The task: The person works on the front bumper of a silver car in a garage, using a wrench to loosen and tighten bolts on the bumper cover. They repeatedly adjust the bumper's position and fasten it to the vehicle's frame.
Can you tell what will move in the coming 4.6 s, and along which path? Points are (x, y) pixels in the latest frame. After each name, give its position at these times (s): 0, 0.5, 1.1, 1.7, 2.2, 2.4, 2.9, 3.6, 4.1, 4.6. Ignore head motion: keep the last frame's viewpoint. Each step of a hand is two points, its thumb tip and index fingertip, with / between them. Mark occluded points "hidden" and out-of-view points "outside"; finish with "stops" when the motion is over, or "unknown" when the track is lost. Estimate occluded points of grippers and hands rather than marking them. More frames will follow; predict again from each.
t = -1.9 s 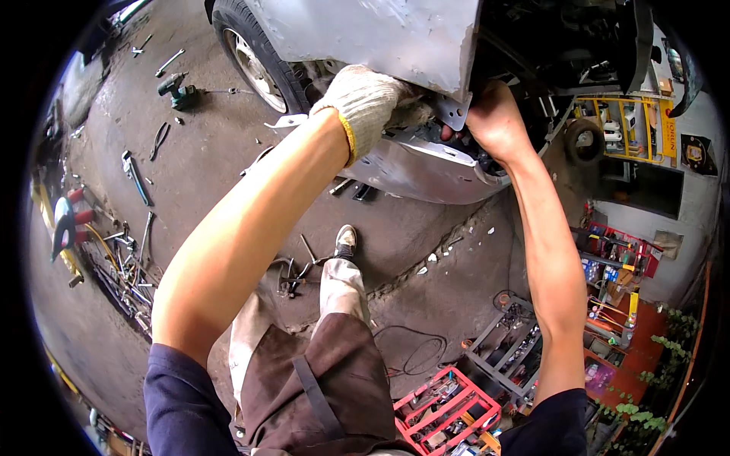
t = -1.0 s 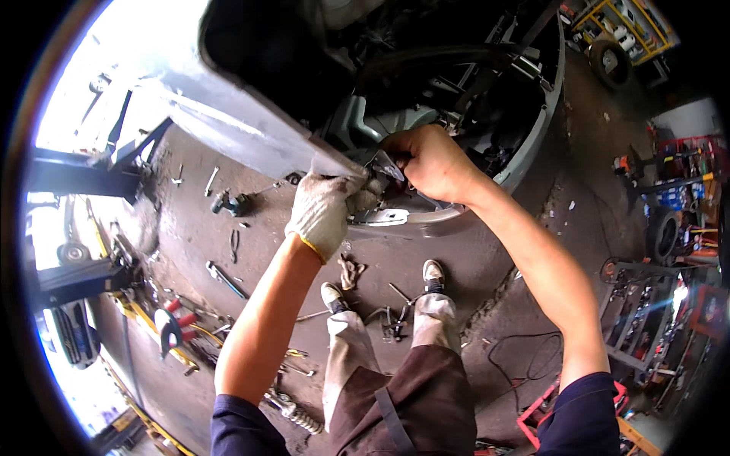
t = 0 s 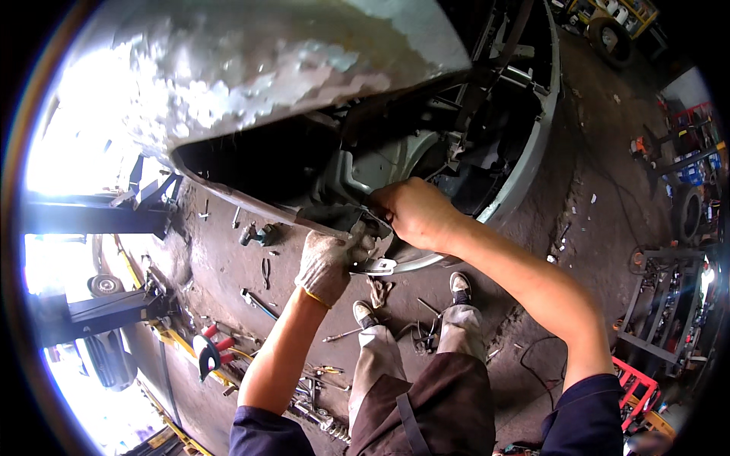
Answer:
right hand: (388, 213)/(379, 210) (391, 219)/(380, 211) (381, 199)/(375, 199) (376, 202)/(375, 202) (376, 198)/(368, 200) (382, 198)/(375, 201) (382, 207)/(375, 205) (376, 204)/(373, 203) (380, 208)/(373, 205) (378, 213)/(367, 206)

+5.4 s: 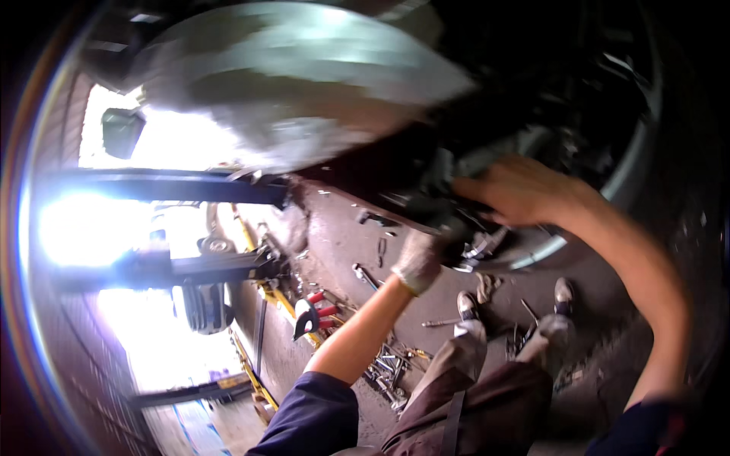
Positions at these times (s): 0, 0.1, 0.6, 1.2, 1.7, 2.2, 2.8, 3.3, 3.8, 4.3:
left hand: (457, 228)/(463, 233) (461, 224)/(464, 232) (451, 222)/(461, 227) (460, 227)/(460, 233) (462, 213)/(462, 234) (469, 217)/(470, 226) (463, 244)/(465, 234) (458, 222)/(459, 222) (462, 212)/(462, 228) (461, 207)/(467, 212)
right hand: (484, 212)/(463, 191) (482, 210)/(467, 182) (491, 193)/(488, 191) (479, 229)/(494, 232) (487, 234)/(497, 236) (495, 230)/(501, 230) (491, 233)/(496, 232) (478, 226)/(490, 218) (475, 220)/(475, 203) (481, 212)/(475, 193)

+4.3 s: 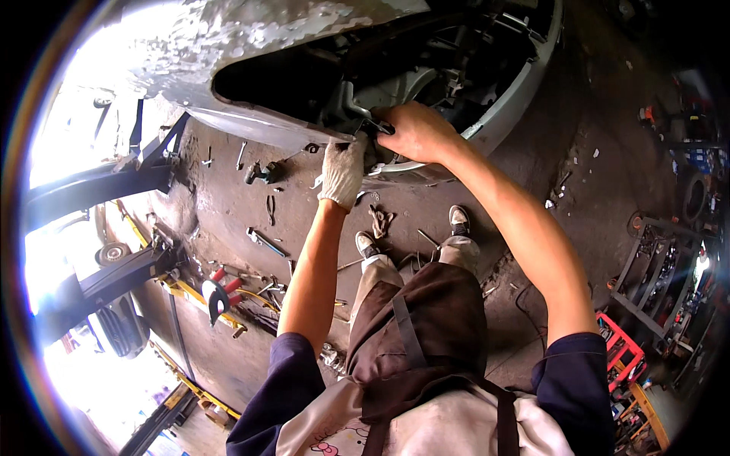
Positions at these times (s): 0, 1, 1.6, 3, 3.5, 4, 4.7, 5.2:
left hand: (364, 133)/(369, 138) (360, 136)/(363, 142) (354, 139)/(355, 132) (357, 139)/(354, 138) (357, 138)/(362, 139) (356, 146)/(358, 144) (357, 134)/(358, 132) (359, 135)/(359, 139)
right hand: (383, 136)/(375, 121) (375, 144)/(377, 133) (374, 144)/(376, 130) (375, 144)/(378, 136) (375, 141)/(375, 131) (375, 143)/(382, 139) (373, 138)/(378, 129) (372, 138)/(376, 129)

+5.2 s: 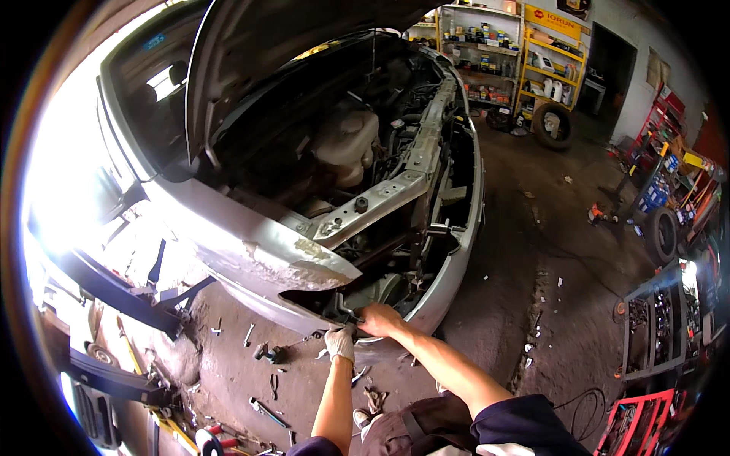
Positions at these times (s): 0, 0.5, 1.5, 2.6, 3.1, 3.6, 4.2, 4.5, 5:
left hand: (351, 323)/(352, 326) (353, 319)/(353, 322) (355, 319)/(355, 321) (327, 384)/(334, 385) (309, 412)/(313, 413) outside (270, 377)/(270, 381) (278, 379)/(280, 385) (280, 402)/(282, 405)
right hand: (360, 325)/(362, 319) (364, 323)/(370, 318) (361, 322)/(365, 316) (423, 306)/(420, 308) (445, 446)/(441, 444) outside outside outside outside

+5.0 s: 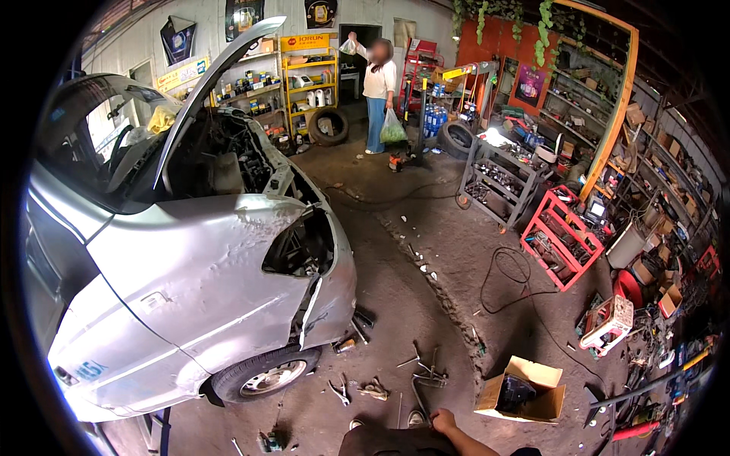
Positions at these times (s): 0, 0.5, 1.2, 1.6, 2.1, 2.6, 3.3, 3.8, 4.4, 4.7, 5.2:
ratchet wrench with extension bar: (415, 358) (415, 358) (415, 358) (415, 358) (415, 358) (415, 358) (415, 358) (402, 355) (380, 358) (381, 359) (373, 366)
left hand: (327, 448)/(331, 450) (332, 436)/(336, 437) (327, 439)/(331, 441) (311, 429)/(314, 434) (343, 434)/(346, 438) (382, 422)/(387, 424) (339, 393)/(336, 387) (336, 387)/(332, 386) (345, 352)/(349, 348) (349, 358)/(351, 354) (340, 362)/(343, 358)
right hand: (433, 418)/(431, 415) (434, 420)/(433, 416) (429, 416)/(427, 415) (450, 430)/(449, 430) (411, 420)/(411, 422) (397, 386)/(396, 385) (419, 363)/(416, 357) (405, 355)/(407, 352) (383, 360)/(383, 360) (384, 360)/(386, 360) (372, 368)/(374, 365)

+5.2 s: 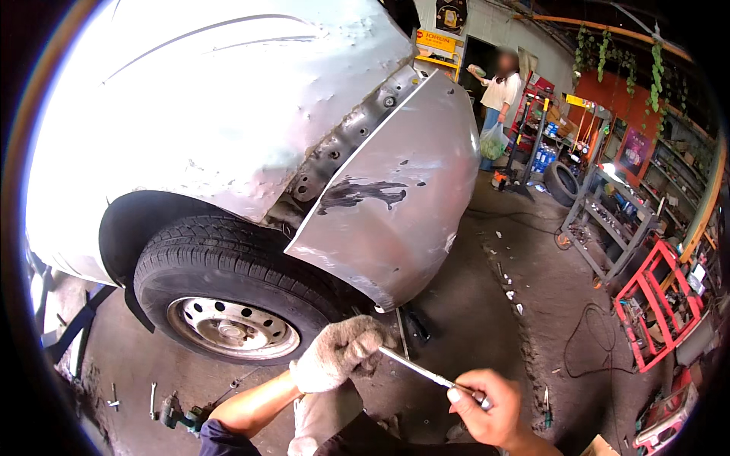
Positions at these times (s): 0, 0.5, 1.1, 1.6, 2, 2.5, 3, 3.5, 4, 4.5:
ratchet wrench with extension bar: (459, 389) (504, 362) (476, 379) (508, 168) (449, 119) (415, 110) (440, 127) (431, 123) (425, 122) (409, 116)
silver front bumper cover: (394, 194) (394, 194) (394, 194) (411, 207) (410, 216) (414, 228) (410, 230) (408, 236) (409, 218) (421, 216)
left hand: (381, 341)/(388, 344) (361, 263)/(381, 290) (416, 245)/(413, 288) (381, 150)/(381, 119) (389, 144)/(393, 141) (426, 156)/(407, 110) (416, 165)/(406, 106) (416, 169)/(404, 104) (366, 160)/(392, 171) (342, 168)/(362, 155)
right hand: (452, 392)/(460, 387) (529, 397)/(519, 333) (479, 391)/(482, 366) (523, 180)/(519, 168) (440, 118)/(443, 110) (440, 139)/(442, 127) (424, 135)/(422, 121) (428, 93)/(422, 91) (423, 112)/(419, 116) (412, 128)/(409, 119)

